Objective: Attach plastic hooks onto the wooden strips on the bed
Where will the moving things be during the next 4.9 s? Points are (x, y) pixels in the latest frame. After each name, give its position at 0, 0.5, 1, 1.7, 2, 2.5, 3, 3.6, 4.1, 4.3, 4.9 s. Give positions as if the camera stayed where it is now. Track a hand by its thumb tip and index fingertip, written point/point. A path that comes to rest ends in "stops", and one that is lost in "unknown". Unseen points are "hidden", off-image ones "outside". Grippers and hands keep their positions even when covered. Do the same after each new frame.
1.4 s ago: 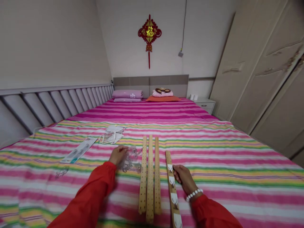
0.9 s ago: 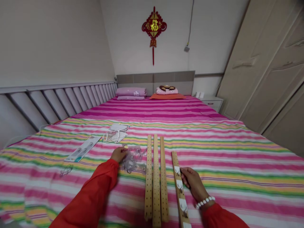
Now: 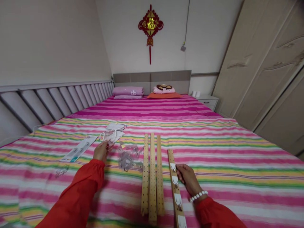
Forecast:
wooden strip with white hooks: (176, 187) (176, 188) (175, 186) (175, 187) (175, 187) (175, 186) (176, 188) (176, 190) (176, 191) (177, 194) (177, 189)
clear adhesive hook: hidden hidden hidden hidden hidden hidden hidden hidden (118, 143) (123, 145) (129, 154)
left hand: (109, 141)/(111, 141) (111, 158)/(111, 159) (125, 161)/(126, 156) (122, 170)/(122, 169) (124, 175)/(125, 172) (122, 163)/(125, 161) (122, 151)/(121, 152) (124, 153)/(129, 151) (119, 141)/(119, 139) (122, 142)/(121, 140) (127, 152)/(128, 148)
right hand: (177, 164)/(179, 171) (176, 164)/(179, 171) (176, 164)/(178, 172) (176, 164)/(178, 171) (176, 164)/(178, 171) (176, 164)/(178, 171) (177, 164)/(178, 171) (177, 164)/(179, 170) (177, 165)/(179, 170) (172, 160)/(174, 163) (128, 165)/(131, 158)

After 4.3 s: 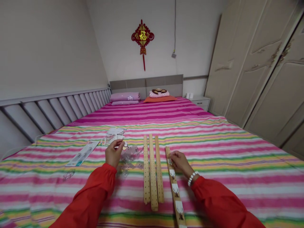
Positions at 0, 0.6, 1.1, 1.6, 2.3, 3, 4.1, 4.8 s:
clear adhesive hook: (124, 145) (131, 152) (126, 153) (154, 151) (168, 152) (168, 154) (168, 156) (168, 157)
left hand: (124, 142)/(123, 141) (129, 150)/(129, 147) (124, 149)/(123, 147) (154, 147)/(152, 146) (170, 151)/(166, 150) (168, 152)/(167, 152) (168, 155)/(171, 157) (165, 158)/(169, 156)
right hand: (168, 155)/(170, 158) (130, 162)/(133, 156) (134, 167)/(136, 164) (155, 149)/(156, 150) (170, 151)/(171, 152) (170, 153)/(171, 153) (169, 154)/(167, 152) (171, 156)/(166, 153)

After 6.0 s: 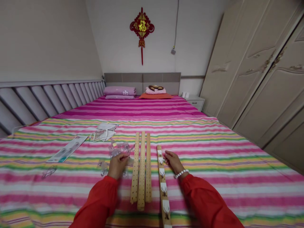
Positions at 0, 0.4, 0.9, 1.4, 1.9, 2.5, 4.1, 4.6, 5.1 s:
wooden strip with white hooks: (163, 181) (162, 178) (162, 178) (162, 178) (162, 178) (162, 178) (161, 175) stops
clear adhesive hook: (129, 158) (145, 160) (157, 162) (160, 159) (160, 144) (159, 145) (159, 147) (161, 147) (162, 147)
left hand: (130, 158)/(130, 157) (143, 157)/(141, 156) (155, 164)/(153, 162) (160, 161)/(157, 160) (160, 146)/(158, 146) (157, 147)/(157, 148) (162, 149)/(158, 149) (165, 148)/(162, 147) (165, 149)/(163, 147)
right hand: (164, 153)/(164, 151) (155, 155)/(155, 158) (159, 159)/(160, 161) (162, 156)/(162, 156) (162, 144)/(161, 141) (161, 146)/(162, 145) (160, 148)/(160, 146) (162, 148)/(163, 145) (162, 149)/(163, 145)

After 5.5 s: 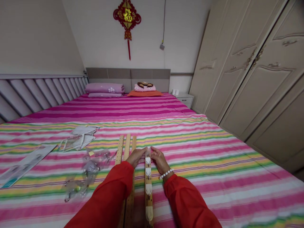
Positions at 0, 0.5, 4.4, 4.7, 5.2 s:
wooden strip with white hooks: (149, 187) (148, 187) (214, 186) stops
perforated wooden strip: (133, 176) (133, 176) (133, 176) (133, 176) (134, 184)
clear adhesive hook: (148, 151) (148, 151) (193, 144) stops
left hand: (151, 149)/(148, 152) (148, 147)/(146, 151) outside/(96, 221) outside outside

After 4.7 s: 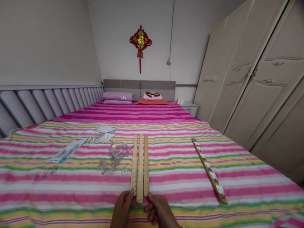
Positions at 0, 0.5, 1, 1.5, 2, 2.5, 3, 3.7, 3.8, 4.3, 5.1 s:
perforated wooden strip: (146, 165) (150, 167) (156, 171) (156, 169) (156, 169) (156, 169) (156, 169) (156, 169) (156, 169) (157, 169) (160, 171)
clear adhesive hook: (124, 171) (124, 171) (124, 171) (122, 171) (121, 175) (150, 186) (156, 190) (156, 193) (156, 193) (157, 194) (162, 200)
left hand: (135, 189)/(135, 194) (135, 188)/(135, 197) (126, 183)/(123, 188) (128, 169)/(122, 170) (123, 173)/(120, 174) (149, 184)/(148, 185) (156, 191)/(153, 189) (153, 196)/(155, 194) (153, 196)/(155, 194) (155, 195)/(155, 190) (167, 187)/(159, 188)
right hand: (150, 191)/(148, 202) (153, 193)/(152, 203) (159, 200)/(158, 214) (165, 207)/(163, 213) (165, 204)/(163, 210) (159, 189)/(157, 190) (160, 191)/(161, 196) (159, 194)/(162, 200) (158, 193)/(162, 200) (158, 193)/(158, 201) (163, 200)/(163, 204)

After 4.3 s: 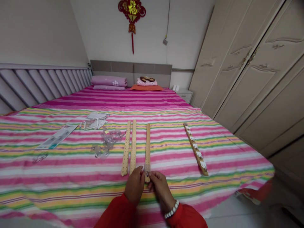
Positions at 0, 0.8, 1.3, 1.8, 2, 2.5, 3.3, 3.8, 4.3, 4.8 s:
clear adhesive hook: (147, 172) (152, 177) (151, 170) (150, 167) stops
clear adhesive hook: hidden hidden hidden hidden hidden (123, 129) (146, 156) (149, 153) (148, 155) (147, 156)
left hand: (146, 173)/(146, 169) (157, 165)/(150, 167) (154, 160)/(148, 164) (142, 153)/(141, 156) (126, 136)/(128, 136) (122, 133)/(124, 132) (145, 160)/(143, 158) (148, 154)/(147, 153) (145, 158)/(147, 156) (145, 158)/(147, 152)
right hand: (149, 171)/(149, 177) (153, 176)/(153, 179) (150, 172)/(153, 174) (150, 171)/(150, 172) (152, 170)/(149, 173) (154, 171)/(151, 173) (156, 162)/(155, 165) (151, 151)/(152, 154) (150, 153)/(150, 155) (150, 154)/(151, 156)

